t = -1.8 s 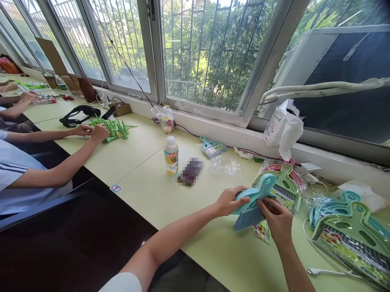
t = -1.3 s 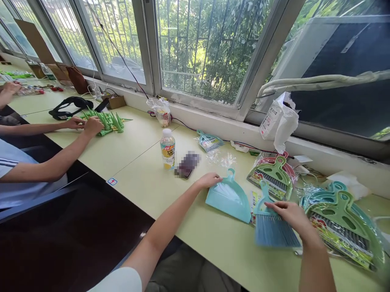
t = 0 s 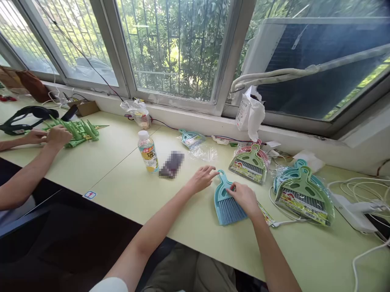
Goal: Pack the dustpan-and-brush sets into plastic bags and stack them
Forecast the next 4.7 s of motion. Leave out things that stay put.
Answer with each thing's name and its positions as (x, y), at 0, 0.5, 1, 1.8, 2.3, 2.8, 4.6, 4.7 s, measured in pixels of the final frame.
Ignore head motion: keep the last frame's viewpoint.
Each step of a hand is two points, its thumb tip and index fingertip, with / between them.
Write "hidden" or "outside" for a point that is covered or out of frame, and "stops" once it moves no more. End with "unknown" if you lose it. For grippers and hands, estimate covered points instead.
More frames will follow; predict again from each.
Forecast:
teal dustpan: (225, 198) (222, 201) (221, 192) (216, 168) (224, 178) (223, 174) (234, 174) (230, 176)
teal hand brush: (228, 201) (222, 202) (221, 194) (217, 170) (224, 178) (223, 173) (234, 174) (230, 176)
printed label card: (266, 215) (266, 215) (266, 215) (247, 215) (224, 184) (224, 180) (239, 178) (234, 179)
left hand: (213, 180)/(220, 176) (215, 183)/(222, 183) (217, 178)/(220, 172) (211, 171)/(209, 165) (223, 184)/(222, 173) (221, 182)/(219, 169) (195, 162)/(197, 162) (196, 161)/(197, 162)
right hand: (227, 188)/(232, 191) (221, 186)/(223, 187) (223, 181)/(226, 184) (234, 197)/(236, 195) (234, 176)/(238, 181) (237, 176)/(240, 180) (240, 179)/(240, 179) (236, 179)/(236, 180)

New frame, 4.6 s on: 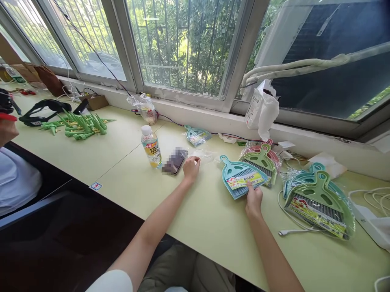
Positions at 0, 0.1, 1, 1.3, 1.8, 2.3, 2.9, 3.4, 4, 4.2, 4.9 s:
teal dustpan: (239, 175) (235, 177) (226, 174) (235, 171) (229, 173) (233, 172) (240, 171) (239, 170) (237, 168) (243, 165) (225, 164)
teal hand brush: (239, 175) (235, 177) (228, 173) (236, 170) (230, 172) (234, 171) (241, 171) (240, 170) (237, 167) (243, 165) (225, 164)
printed label card: (245, 180) (240, 181) (232, 182) (239, 180) (234, 181) (237, 180) (243, 180) (241, 183) (240, 177) (244, 175) (226, 169)
clear plastic bag: (205, 157) (204, 154) (217, 149) (211, 153) (212, 159) (219, 163) (233, 167) (239, 169) (237, 169) (243, 167) (226, 167)
left hand: (199, 160)/(200, 161) (199, 159)/(201, 160) (209, 160)/(207, 153) (218, 172)/(213, 159) (217, 172)/(221, 170) (221, 171)/(224, 168) (236, 190)/(233, 177) (232, 182)/(230, 177) (232, 183)/(230, 176) (238, 196)/(239, 186) (211, 171)/(214, 169)
right hand: (246, 181)/(246, 181) (242, 181)/(241, 181) (235, 179)/(235, 178) (242, 179)/(244, 175) (237, 179)/(238, 176) (238, 179)/(239, 175) (245, 179)/(247, 176) (256, 176)/(252, 177) (246, 179)/(252, 170) (251, 179)/(259, 170) (242, 185)/(245, 174)

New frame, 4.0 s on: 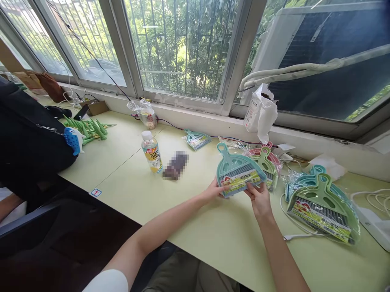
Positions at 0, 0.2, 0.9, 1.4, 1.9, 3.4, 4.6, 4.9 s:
teal dustpan: (238, 172) (244, 169) (225, 167) (227, 173) (236, 173) (333, 216) (323, 211) (323, 211)
teal hand brush: (238, 171) (244, 169) (226, 167) (227, 172) (236, 173) (333, 216) (323, 211) (323, 211)
printed label card: (241, 181) (246, 180) (227, 173) (228, 178) (235, 184) (328, 227) (319, 223) (319, 223)
clear plastic bag: (238, 173) (244, 171) (227, 171) (228, 175) (236, 176) (333, 218) (322, 214) (322, 214)
left hand: (233, 188)/(231, 180) (239, 201)/(240, 190) (212, 176)/(215, 173) (216, 180)/(220, 179) (224, 187)/(227, 176) (228, 181)/(231, 184) (225, 185)/(230, 187) (222, 180)/(226, 182)
right hand: (247, 183)/(253, 174) (253, 183)/(260, 174) (243, 189)/(246, 178) (250, 186)/(248, 186) (252, 183)/(260, 173) (361, 243)/(368, 240) (344, 238)/(358, 224) (246, 198)/(244, 186)

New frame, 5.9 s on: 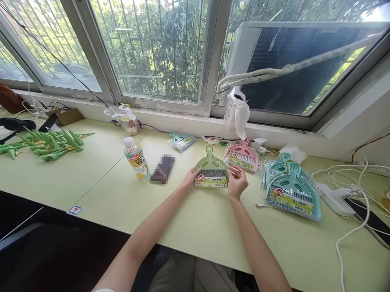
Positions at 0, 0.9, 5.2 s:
printed label card: (211, 181) (212, 173) (219, 174)
clear plastic bag: (211, 174) (210, 169) (188, 159)
right hand: (230, 171)/(233, 167) (218, 173)/(222, 172) (226, 175)/(228, 171)

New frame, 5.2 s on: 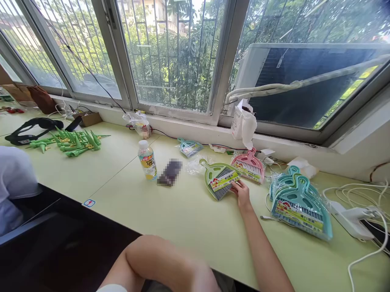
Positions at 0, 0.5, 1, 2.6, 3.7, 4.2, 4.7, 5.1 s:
green dustpan: (219, 178) (217, 175) (206, 173) hidden (208, 188) (221, 200) (218, 202) (219, 203)
green hand brush: (220, 179) (217, 175) (208, 174) (239, 196) (236, 197) (222, 203) stops
printed label card: (224, 181) (220, 179) (225, 184) (235, 189) stops
right hand: (231, 182)/(233, 179) (228, 181)/(230, 178) (230, 183)/(231, 185) (241, 183)/(243, 185) (233, 184)/(236, 186) (218, 190)/(221, 191) (215, 190)/(218, 191) (214, 191)/(217, 192)

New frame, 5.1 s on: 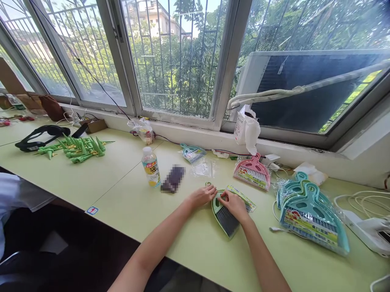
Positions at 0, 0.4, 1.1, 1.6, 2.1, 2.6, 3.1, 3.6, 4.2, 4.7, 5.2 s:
green dustpan: (224, 211) (225, 211) (227, 201) (211, 179) (210, 180) (209, 179) (215, 183) (218, 186) (219, 185) (218, 183) (221, 182)
green hand brush: (225, 213) (226, 213) (225, 203) (212, 180) (212, 182) (212, 181) (217, 185) (219, 186) (220, 185) (218, 183) (222, 182)
printed label card: (243, 199) (243, 199) (243, 199) (233, 191) (233, 194) (233, 200) (238, 192) (231, 192) (228, 190) (227, 188) (231, 184)
left hand: (213, 196)/(218, 194) (213, 196)/(217, 195) (220, 190)/(217, 177) (207, 180)/(205, 175) (209, 185)/(205, 176) (209, 186)/(205, 175) (216, 193)/(213, 178) (220, 194)/(218, 180) (219, 196)/(215, 179) (217, 193)/(212, 177) (208, 179)/(206, 172)
right hand: (219, 199)/(222, 199) (220, 199)/(223, 199) (224, 189)/(226, 190) (234, 193)/(238, 188) (236, 197)/(236, 190) (232, 194)/(235, 195) (237, 188)/(238, 189) (232, 188)/(234, 190) (232, 187)/(238, 189) (226, 192)/(227, 186) (229, 191)/(232, 186)

